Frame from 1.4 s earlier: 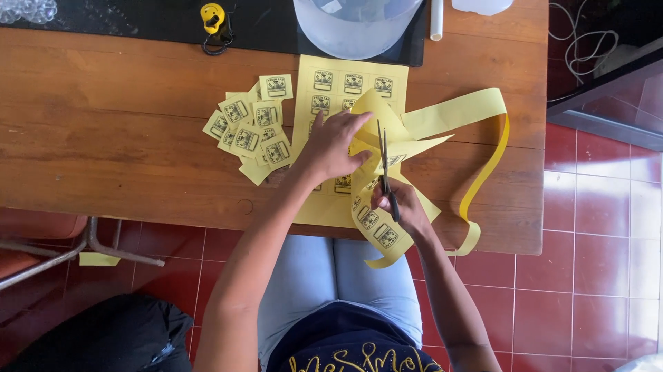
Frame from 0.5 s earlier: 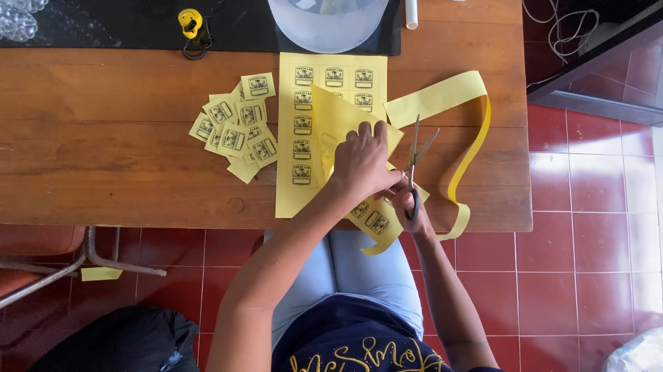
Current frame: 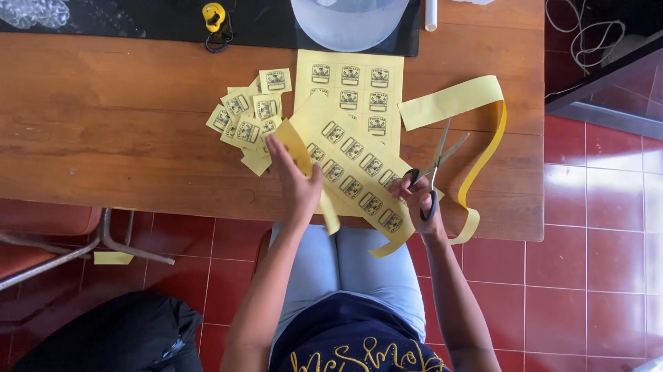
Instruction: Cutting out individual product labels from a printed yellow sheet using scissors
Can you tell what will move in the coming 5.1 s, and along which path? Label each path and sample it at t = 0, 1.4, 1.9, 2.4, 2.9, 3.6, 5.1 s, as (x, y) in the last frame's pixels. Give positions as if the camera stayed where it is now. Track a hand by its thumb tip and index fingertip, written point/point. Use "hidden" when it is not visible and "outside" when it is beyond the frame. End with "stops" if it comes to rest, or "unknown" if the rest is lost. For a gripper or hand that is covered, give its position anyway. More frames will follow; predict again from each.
black-handled scissors: (434, 174) (369, 213) (372, 207) (384, 212) (379, 212) (381, 206) (390, 223)
partly cut yellow label sheet: (352, 170) (376, 183) (361, 170) (366, 169) (360, 167) (370, 161) (370, 187)
left hand: (315, 163)/(270, 131) (336, 185)/(330, 169) (343, 200)/(332, 173) (349, 198)/(340, 165) (354, 202)/(342, 172) (353, 207)/(338, 174) (336, 206)/(357, 168)
right hand: (429, 196)/(403, 186) (367, 235)/(360, 242) (373, 237)/(356, 230) (386, 246)/(380, 240) (378, 246)/(359, 231) (384, 241)/(363, 227) (400, 259)/(393, 255)

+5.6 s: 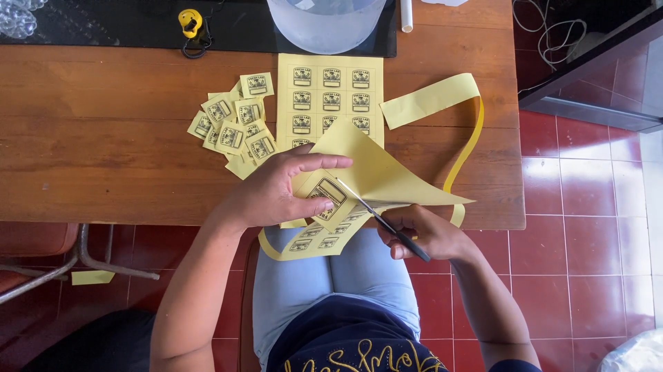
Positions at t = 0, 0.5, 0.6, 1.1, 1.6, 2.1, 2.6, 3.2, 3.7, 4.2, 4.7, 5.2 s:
partly cut yellow label sheet: (357, 191) (358, 191) (359, 190) (359, 189) (360, 187) (359, 186) (359, 184) (359, 184) (359, 183) (360, 182) stops
left hand: (328, 208)/(350, 166) (327, 207)/(351, 165) (327, 208)/(353, 166) (329, 206)/(355, 164) (329, 205)/(355, 164) (329, 203)/(356, 163) (327, 201)/(355, 161) (327, 202)/(358, 162) (327, 200)/(360, 162) (327, 198)/(360, 159) (329, 197)/(361, 158) (329, 194)/(361, 153)
right hand: (389, 254)/(385, 246) (391, 252)/(386, 248) (390, 252)/(386, 247) (391, 251)/(386, 247) (392, 249)/(388, 245) (393, 250)/(389, 245) (394, 248)/(390, 244) (394, 249)/(388, 245) (395, 248)/(389, 244) (396, 247)/(389, 244) stops

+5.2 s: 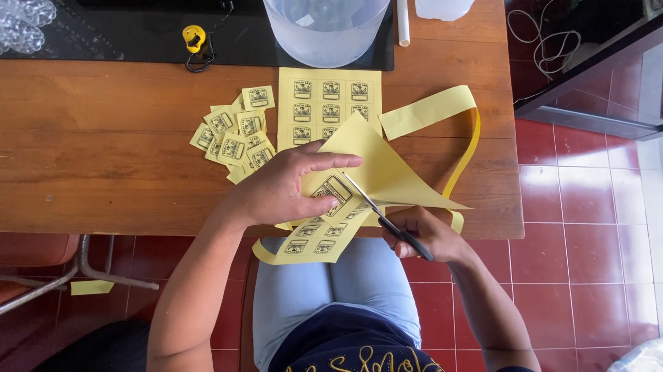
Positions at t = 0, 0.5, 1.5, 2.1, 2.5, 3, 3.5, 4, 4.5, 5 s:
black-handled scissors: (382, 218) (383, 216) (384, 189) (383, 203) (383, 202) (385, 201) (385, 201) (386, 200) stops
partly cut yellow label sheet: (359, 188) (361, 188) (368, 177) (369, 191) stops
left hand: (329, 204)/(359, 164) (331, 204)/(363, 165) (351, 176)/(347, 164) (365, 181)/(360, 150) (363, 179)/(356, 145) (365, 180)/(353, 139) (366, 180)/(350, 135) (367, 181)/(355, 135) (370, 180)/(359, 133) (370, 179)/(359, 131)
right hand: (394, 252)/(391, 251) (397, 250)/(388, 248) (378, 210)/(374, 226) (376, 234)/(373, 233) (376, 235)/(375, 234) (381, 235)/(380, 234) (383, 237)/(379, 235) (383, 234)/(378, 233) (383, 233)/(378, 230) (381, 229)/(375, 230)

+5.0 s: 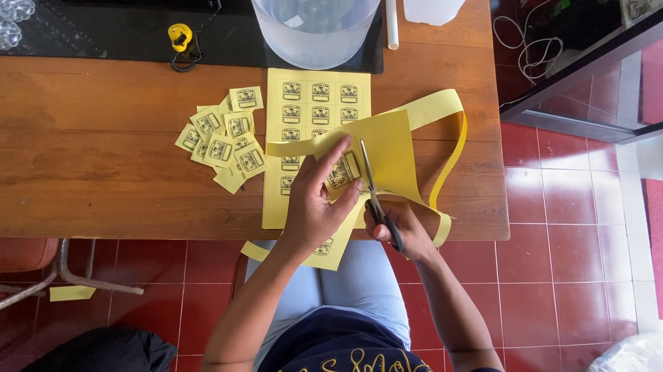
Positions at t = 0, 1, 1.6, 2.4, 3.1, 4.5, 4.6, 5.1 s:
left hand: (359, 181)/(347, 133) (357, 187)/(348, 134) (358, 188)/(349, 136) (360, 190)/(351, 137) (360, 186)/(350, 132) (365, 191)/(359, 136) stops
right hand: (369, 232)/(364, 232) (374, 233)/(367, 231) (371, 232)/(364, 230) (373, 231)/(363, 228) (375, 225)/(361, 224) (372, 218)/(362, 220) (372, 216)/(364, 219) (375, 213)/(364, 217)

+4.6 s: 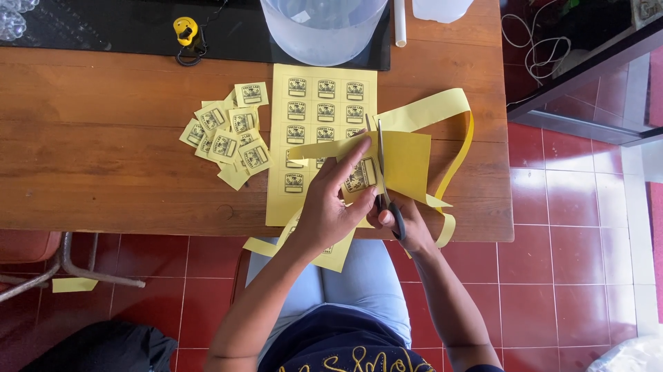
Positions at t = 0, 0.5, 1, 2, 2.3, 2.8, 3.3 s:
black-handled scissors: (383, 189) (386, 186) (386, 185) (391, 179) (398, 204) (389, 199) (375, 203)
partly cut yellow label sheet: (364, 186) (364, 186) (364, 187) (341, 205) stops
yellow paper piece with one label: hidden hidden hidden (373, 141) (363, 143) (356, 142) (349, 146)
left hand: (372, 190)/(367, 135) (375, 190)/(371, 136) (377, 189)/(371, 134) (362, 151)/(359, 139) (347, 156)/(352, 142) (339, 155)/(320, 156) (335, 157)/(336, 146)
right hand: (377, 215)/(369, 217) (381, 212)/(369, 216) (378, 208)/(371, 216) (390, 193)/(376, 217) (394, 220)/(398, 248) (385, 219)/(386, 238) (365, 217)/(366, 233)

